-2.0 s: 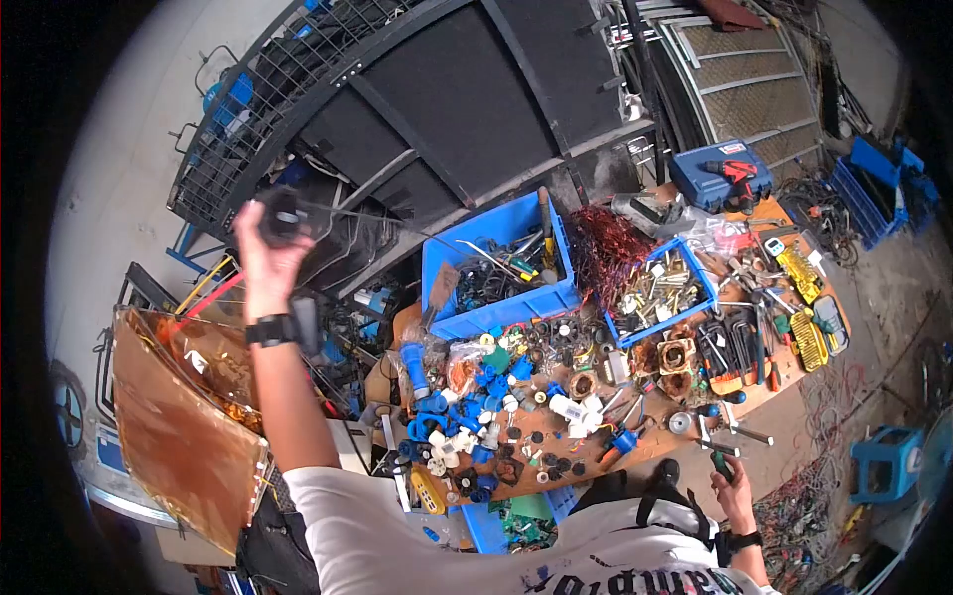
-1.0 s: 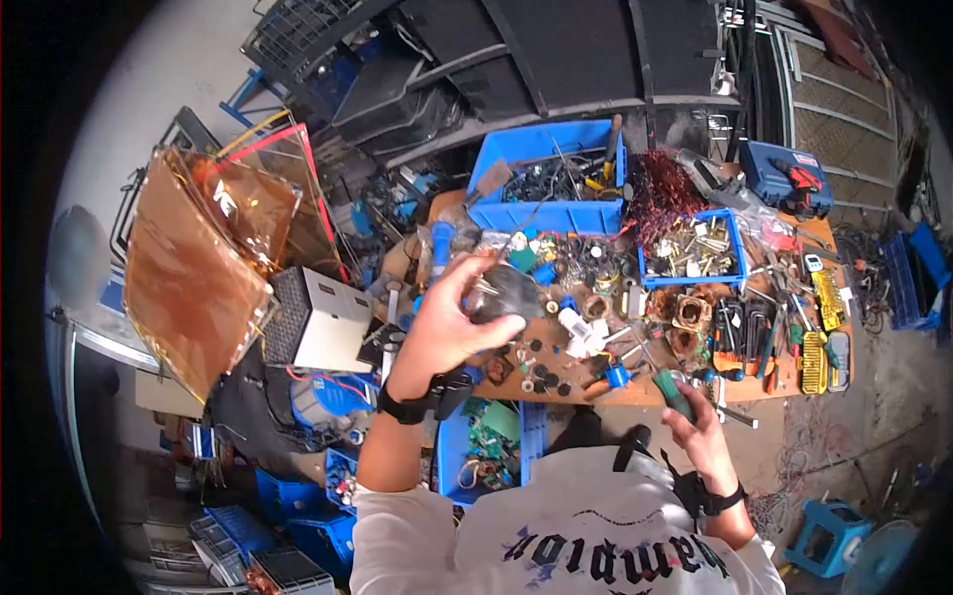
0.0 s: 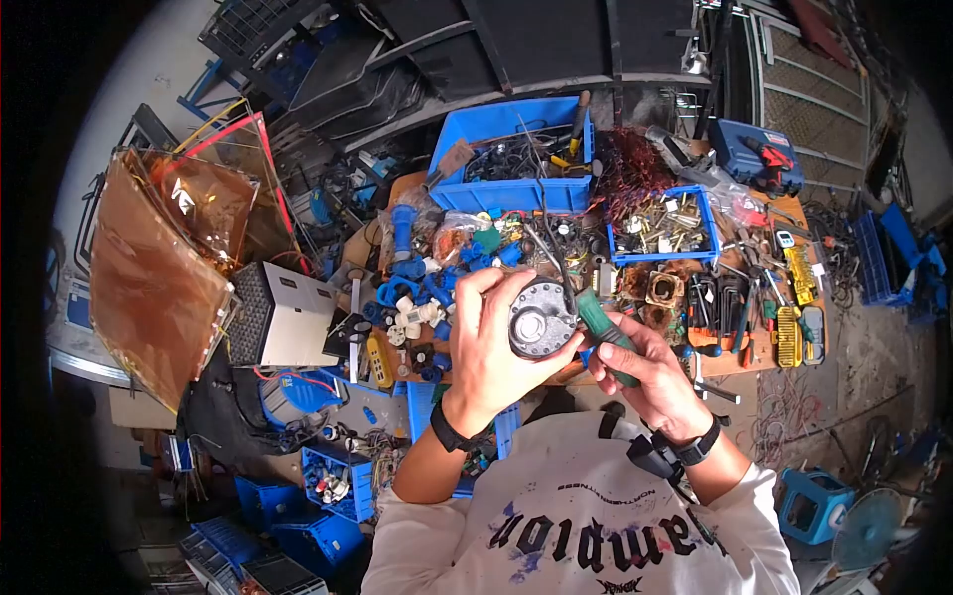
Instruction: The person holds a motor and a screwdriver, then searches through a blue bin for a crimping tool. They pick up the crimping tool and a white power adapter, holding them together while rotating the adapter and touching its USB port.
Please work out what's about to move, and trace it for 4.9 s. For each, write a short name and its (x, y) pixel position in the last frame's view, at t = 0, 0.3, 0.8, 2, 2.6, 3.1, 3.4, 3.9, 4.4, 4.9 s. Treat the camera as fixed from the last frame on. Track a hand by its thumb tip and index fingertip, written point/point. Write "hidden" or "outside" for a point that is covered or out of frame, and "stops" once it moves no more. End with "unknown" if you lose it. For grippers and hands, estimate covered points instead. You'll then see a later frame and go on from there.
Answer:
round black motor with cable: (541, 318) (538, 320) (526, 322) (506, 311) (549, 332) (546, 335) (556, 334) (629, 326) (647, 376) (655, 333)
green-handled screwdriver: (594, 315) (588, 306) (581, 309) (585, 329) (624, 330) (605, 324) (613, 319) (675, 313) (694, 360) (696, 321)
left hand: (568, 334)/(531, 273) (565, 337)/(526, 275) (560, 344)/(519, 281) (451, 286)/(524, 291) (554, 367)/(546, 305) (559, 372)/(536, 303) (530, 335)/(530, 298) (509, 188)/(521, 197) (529, 134)/(529, 134) (458, 80)/(471, 85)
right hand: (604, 346)/(590, 318) (595, 337)/(583, 309) (589, 340)/(577, 309) (597, 363)/(586, 336) (594, 349)/(583, 324) (570, 358)/(571, 336) (574, 353)/(593, 340) (644, 346)/(661, 323) (658, 393)/(658, 377) (677, 342)/(672, 322)

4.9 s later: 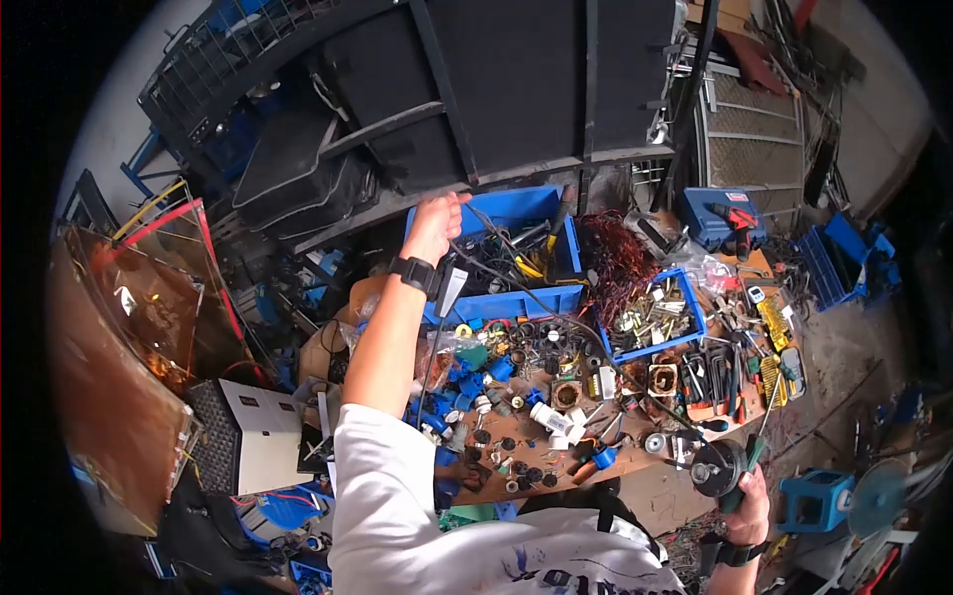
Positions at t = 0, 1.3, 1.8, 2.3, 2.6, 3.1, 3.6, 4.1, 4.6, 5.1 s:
round black motor with cable: (718, 467) (687, 424) (726, 411) (682, 406) (660, 413) (664, 426) (658, 434) (657, 427) (653, 434) (656, 440)
green-handled screwdriver: (752, 449) (722, 414) (754, 410) hidden hidden hidden hidden hidden (681, 428) (680, 436)
yellow-handled crimping tool: (529, 268) (529, 268) (529, 268) (529, 268) (529, 268) (529, 268) (536, 254) (517, 254) (493, 230) (513, 231)
hammer with black and yellow grip: hidden (565, 279) (565, 279) (565, 279) (565, 279) (565, 279) (565, 279) (555, 278) (534, 272) (564, 265)
teal and yellow screwdriver: hidden hidden hidden hidden hidden hidden hidden (528, 275) (493, 229) (562, 258)
left hand: (452, 190)/(467, 197) (450, 272)/(459, 269) (463, 263)/(469, 258) (487, 268)/(486, 258) (493, 250)/(498, 246) (477, 247)/(481, 247) (528, 252)/(533, 243) (509, 247)/(513, 241) (481, 223)/(482, 220) (494, 220)/(495, 213)
right hand: (745, 475)/(725, 449) (712, 427)/(698, 416) (752, 420)/(740, 409) (689, 420)/(699, 415) (652, 434)/(670, 421) (651, 449)/(680, 428) (660, 448)/(665, 439) (661, 438)/(663, 430) (671, 439)/(659, 434) (672, 449)/(664, 442)

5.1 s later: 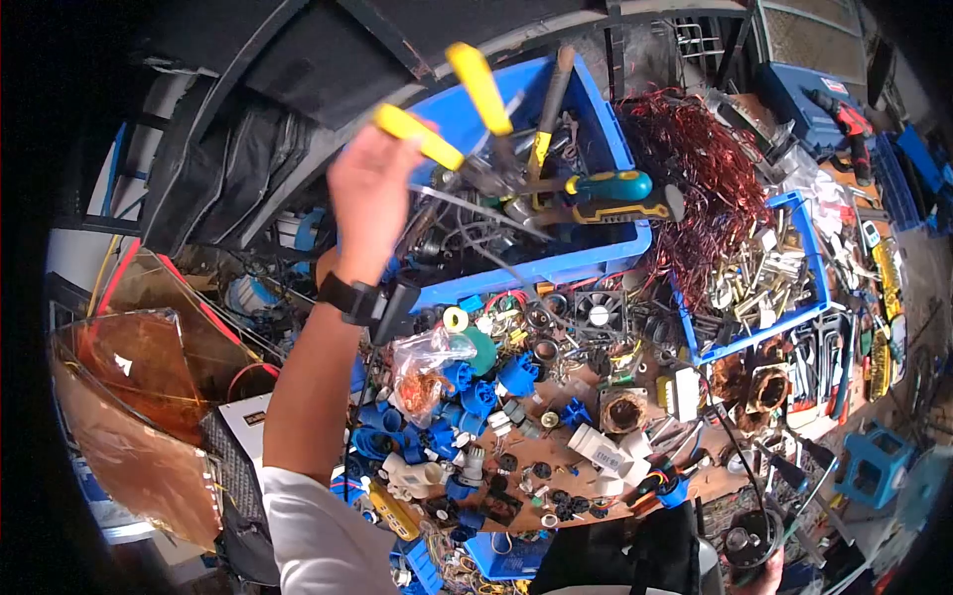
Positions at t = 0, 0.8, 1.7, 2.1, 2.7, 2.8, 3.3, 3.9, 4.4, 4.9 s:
round black motor with cable: (749, 538) (719, 496) (696, 451) (693, 450) (692, 450) (689, 452) stops
green-handled screwdriver: (783, 533) (762, 493) (723, 458) (725, 466) (716, 455) (713, 456) (716, 460) stops
yellow-handled crimping tool: (479, 155) (477, 263) (416, 426) (510, 457) (592, 465) (598, 466) (698, 490) (685, 519) (672, 518) (671, 517)
left hand: (422, 142)/(423, 125) (390, 248)/(387, 213) (331, 444)/(323, 410) (437, 483)/(439, 461) (541, 501)/(544, 483) (551, 503)/(555, 485) (661, 529)/(670, 507) (676, 536)/(667, 520) (659, 533)/(656, 529) (657, 534)/(659, 534)
right hand: (767, 548)/(758, 524) (746, 510)/(743, 489) (693, 463)/(699, 453) (705, 472)/(709, 462) (702, 482)/(722, 453) (704, 483)/(723, 454) (701, 541)/(709, 477) (685, 558)/(679, 517) (697, 534)/(690, 554) (688, 537)/(686, 547)

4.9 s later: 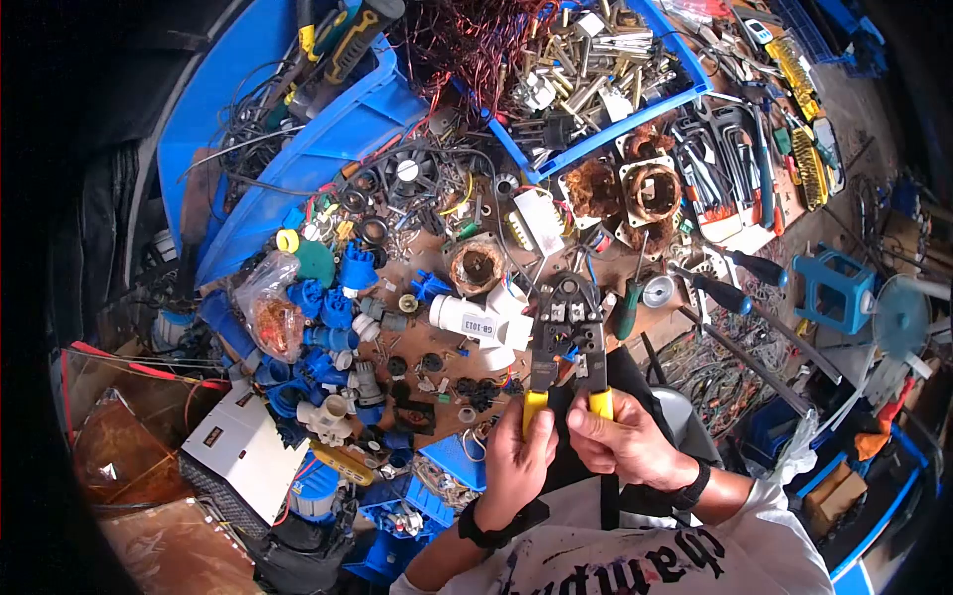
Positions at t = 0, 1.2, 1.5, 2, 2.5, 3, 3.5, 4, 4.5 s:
round black motor with cable: (573, 299) (573, 299) (573, 299) (573, 299) (573, 299) (560, 281) (560, 267) (394, 432) outside
yellow-handled crimping tool: (569, 381) (584, 369) (585, 373) (592, 366) (652, 366) (666, 384) (675, 397) (687, 459) outside
left hand: (541, 410)/(551, 408) (448, 440)/(461, 386) (447, 431)/(467, 385) (467, 401)/(484, 378) (537, 345)/(538, 331) (590, 310)/(577, 284) (587, 304)/(577, 274) (352, 457)/(378, 401) outside
right hand: (578, 409)/(585, 423) (608, 445)/(527, 387) (596, 440)/(537, 396) (593, 422)/(558, 372) (652, 415)/(619, 372) (668, 437)/(633, 392) (674, 452)/(646, 404) (691, 518)/(654, 465) outside/(571, 583)

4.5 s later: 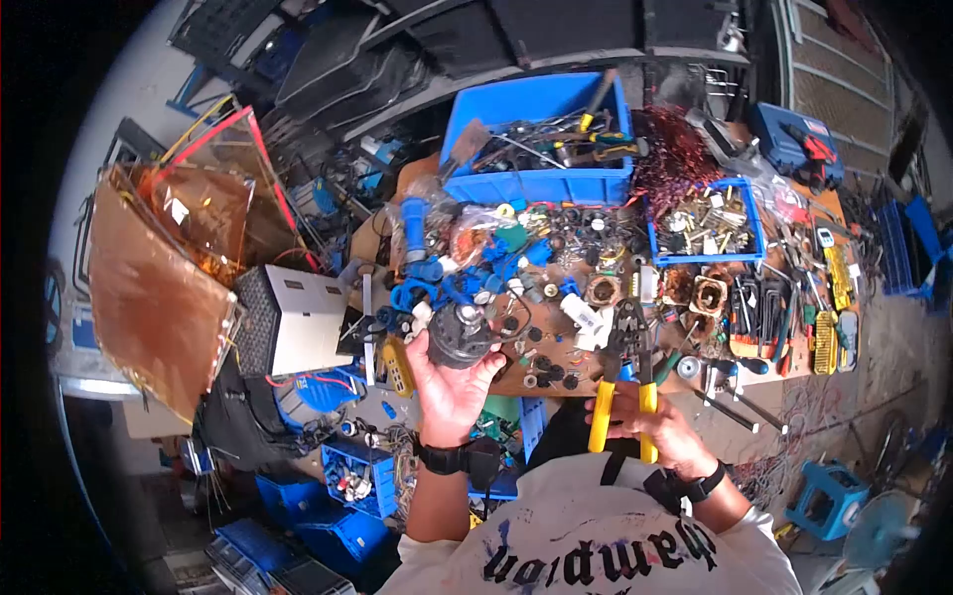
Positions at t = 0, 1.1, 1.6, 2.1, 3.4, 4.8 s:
round black motor with cable: (459, 333) hidden hidden hidden (426, 289) (568, 137)
yellow-handled crimping tool: (627, 379) hidden hidden hidden (682, 67) (712, 264)

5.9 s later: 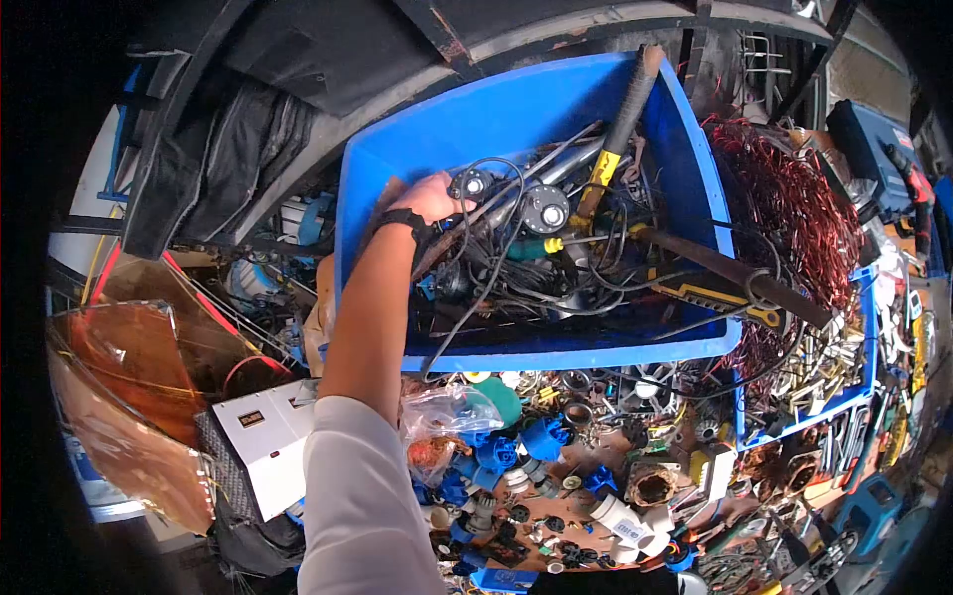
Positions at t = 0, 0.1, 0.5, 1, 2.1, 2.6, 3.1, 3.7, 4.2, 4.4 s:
yellow-handled crimping tool: hidden hidden (793, 579) (795, 578) (797, 587) outside hidden hidden hidden hidden
round black motor with cable: hidden hidden (423, 233) (422, 221) (406, 154) hidden hidden hidden hidden hidden
left hand: (468, 206)/(450, 187) (457, 208)/(445, 192) (425, 233)/(431, 215) (423, 237)/(422, 219) (414, 151)/(395, 147) unknown
right hand: (796, 570)/(781, 548) (795, 571)/(780, 549) (792, 575)/(777, 555) (792, 583)/(779, 562) outside/(771, 590) outside unknown

